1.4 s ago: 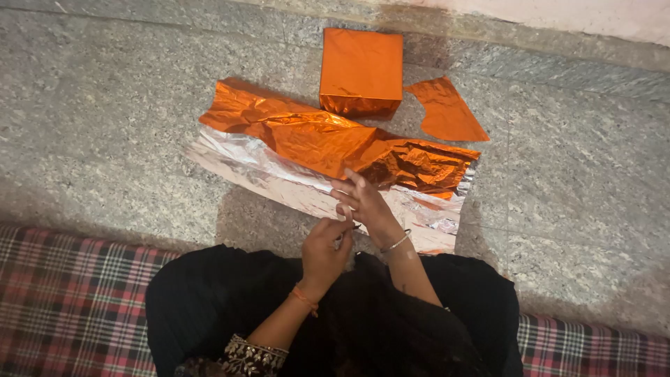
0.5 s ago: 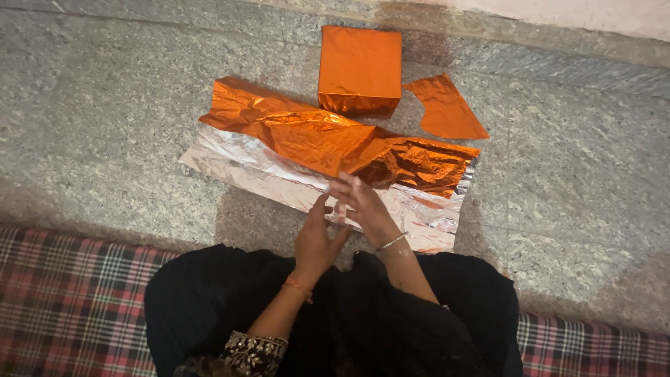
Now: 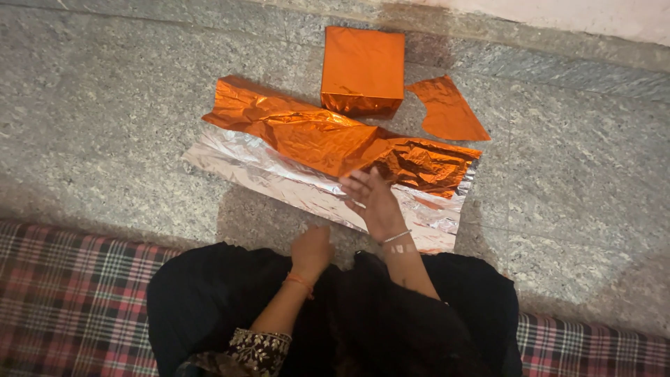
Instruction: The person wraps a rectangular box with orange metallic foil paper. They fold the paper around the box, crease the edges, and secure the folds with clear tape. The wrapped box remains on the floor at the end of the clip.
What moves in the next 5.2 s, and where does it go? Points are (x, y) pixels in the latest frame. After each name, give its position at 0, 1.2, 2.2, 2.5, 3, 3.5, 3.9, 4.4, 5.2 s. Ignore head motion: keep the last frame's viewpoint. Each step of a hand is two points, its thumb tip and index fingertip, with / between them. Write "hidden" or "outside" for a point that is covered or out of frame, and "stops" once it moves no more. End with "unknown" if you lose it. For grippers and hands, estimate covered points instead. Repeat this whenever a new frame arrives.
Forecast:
small clear tape roll: hidden (346, 264) (349, 263) hidden hidden hidden hidden hidden (314, 248)
left hand: (331, 243)/(327, 234) (365, 246)/(366, 248) (363, 247)/(369, 241) (358, 243)/(358, 224) (328, 248)/(355, 260) (342, 273)/(368, 251) (340, 246)/(346, 268) (328, 215)/(366, 238) (296, 236)/(303, 191)
right hand: (376, 169)/(351, 174) (396, 158)/(373, 158) (358, 167)/(334, 168) (323, 186)/(296, 189) (273, 237)/(255, 231) (250, 274)/(233, 267) (255, 267)/(237, 262) (261, 267)/(244, 259) (343, 209)/(354, 170)

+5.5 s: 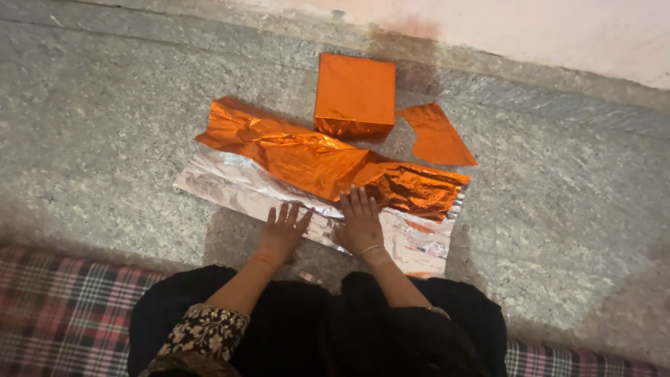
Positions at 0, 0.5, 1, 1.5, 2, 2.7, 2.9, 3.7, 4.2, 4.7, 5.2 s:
large orange foil wrapping sheet: (322, 188) (322, 184) (326, 184) (325, 183) (323, 187) (327, 201) (329, 205) (328, 207) (325, 209) stops
left hand: (296, 247)/(313, 206) (300, 220)/(311, 193) (302, 198)/(310, 176) (304, 198)/(310, 178) (305, 193)/(307, 175) (307, 212)/(309, 197) (308, 219)/(311, 202) (308, 223)/(311, 204) (308, 223)/(312, 206) (310, 221)/(312, 215) (310, 228)/(306, 221)
right hand: (336, 229)/(344, 193) (338, 223)/(342, 203) (339, 233)/(345, 212) (347, 219)/(349, 212) (340, 227)/(353, 193) (354, 239)/(363, 227) (360, 240)/(366, 205) (371, 207)/(392, 186) (355, 234)/(352, 202) (347, 255)/(357, 224) (365, 230)/(362, 226)

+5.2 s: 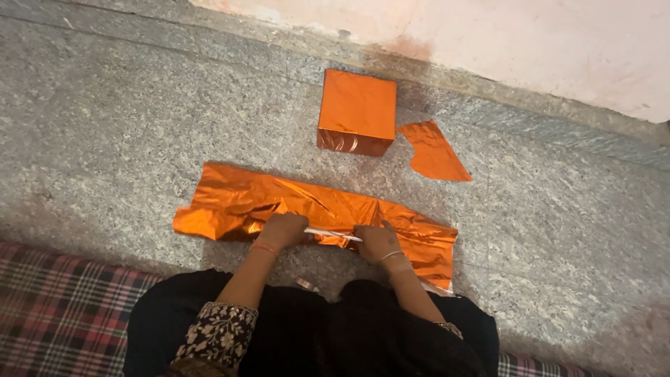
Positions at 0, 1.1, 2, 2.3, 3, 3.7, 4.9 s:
large orange foil wrapping sheet: (319, 221) (319, 216) (320, 231) (321, 235) (322, 240) (324, 238) (317, 235)
left hand: (305, 237)/(302, 230) (302, 213)/(303, 211) (288, 247)/(288, 237) (248, 229)/(248, 208) (222, 199)/(196, 194) (211, 197)/(203, 197) (194, 186)/(193, 187)
right hand: (359, 241)/(356, 237) (358, 229)/(359, 219) (362, 271)/(377, 270) (405, 245)/(417, 227) (423, 247)/(425, 249) (433, 247)/(444, 252) (431, 250)/(438, 247)

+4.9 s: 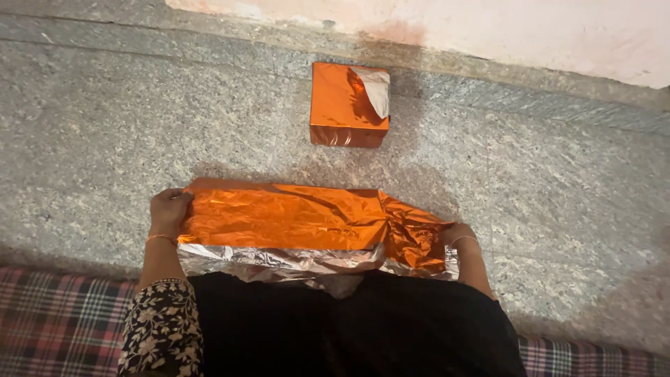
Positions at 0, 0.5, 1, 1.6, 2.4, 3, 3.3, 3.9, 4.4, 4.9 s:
large orange foil wrapping sheet: (319, 230) (319, 229) (321, 230) (324, 226) (324, 223) (322, 216) (325, 214) (329, 208) (324, 204) (323, 208)
left hand: (192, 192)/(191, 192) (195, 193)/(179, 173) (196, 201)/(188, 181) (189, 195)/(193, 191) (183, 195)/(186, 185) (193, 196)/(188, 183) (193, 191)/(187, 188) (196, 183)/(197, 177) (205, 198)/(199, 180) (277, 205)/(275, 181)
right hand: (435, 236)/(442, 232) (443, 213)/(454, 212) (443, 214)/(445, 218) (468, 205)/(469, 196) (463, 212)/(463, 201) (457, 212)/(458, 204) (459, 211)/(459, 205) (392, 216)/(397, 189) (356, 214)/(356, 205) (359, 209)/(358, 204)

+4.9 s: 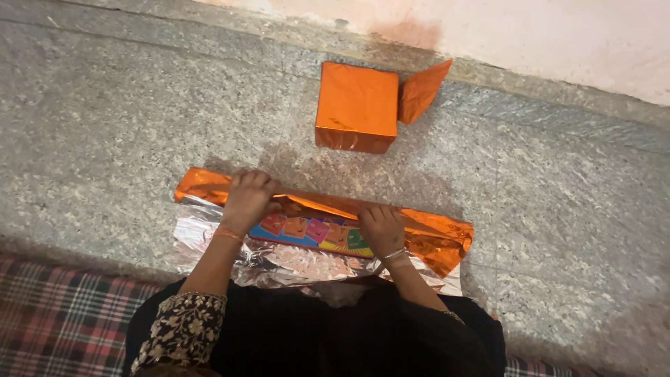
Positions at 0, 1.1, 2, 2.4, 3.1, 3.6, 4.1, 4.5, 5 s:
large orange foil wrapping sheet: (327, 215) (330, 229) (329, 219) stops
colorful flat rectangular box: (313, 232) (320, 247) (316, 234) (313, 231) (313, 231) (310, 237) (315, 245) (314, 242) (314, 237)
left hand: (279, 209)/(278, 183) (279, 230)/(281, 219) (290, 226)/(294, 208) (291, 224)/(298, 203) (298, 231)/(302, 212) (301, 241)/(302, 221) (304, 289)/(316, 224) (301, 291)/(314, 228) (301, 246)/(303, 236)
right hand: (364, 219)/(363, 214) (362, 253)/(356, 233) (346, 254)/(359, 225) (350, 250)/(360, 224) (353, 250)/(351, 221) (348, 250)/(352, 226) (335, 293)/(350, 232) (344, 274)/(349, 231) (351, 246)/(354, 243)

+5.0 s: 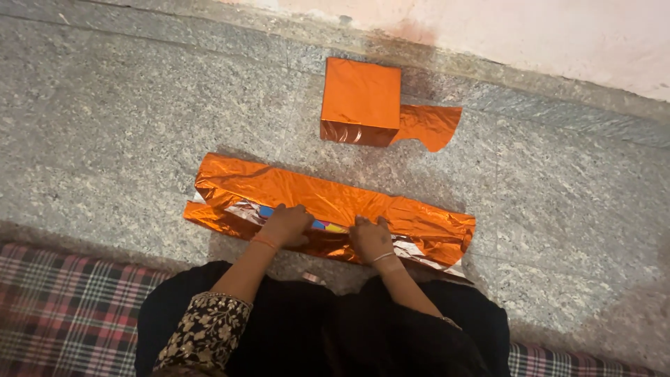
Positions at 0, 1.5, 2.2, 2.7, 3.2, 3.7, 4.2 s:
large orange foil wrapping sheet: (331, 213) (337, 203) (337, 225) (335, 230) (337, 229) (330, 233) (337, 231)
left hand: (304, 237)/(306, 228) (311, 189)/(315, 179) (311, 214)/(317, 198) (312, 217)/(320, 204) (318, 201)/(322, 197) (298, 221)/(303, 195) (310, 235)/(312, 202)
right hand: (353, 237)/(356, 235) (352, 213)/(363, 213) (365, 224)/(366, 202) (364, 206)/(365, 199) (345, 233)/(349, 216) (344, 241)/(348, 224) (350, 235)/(351, 220)

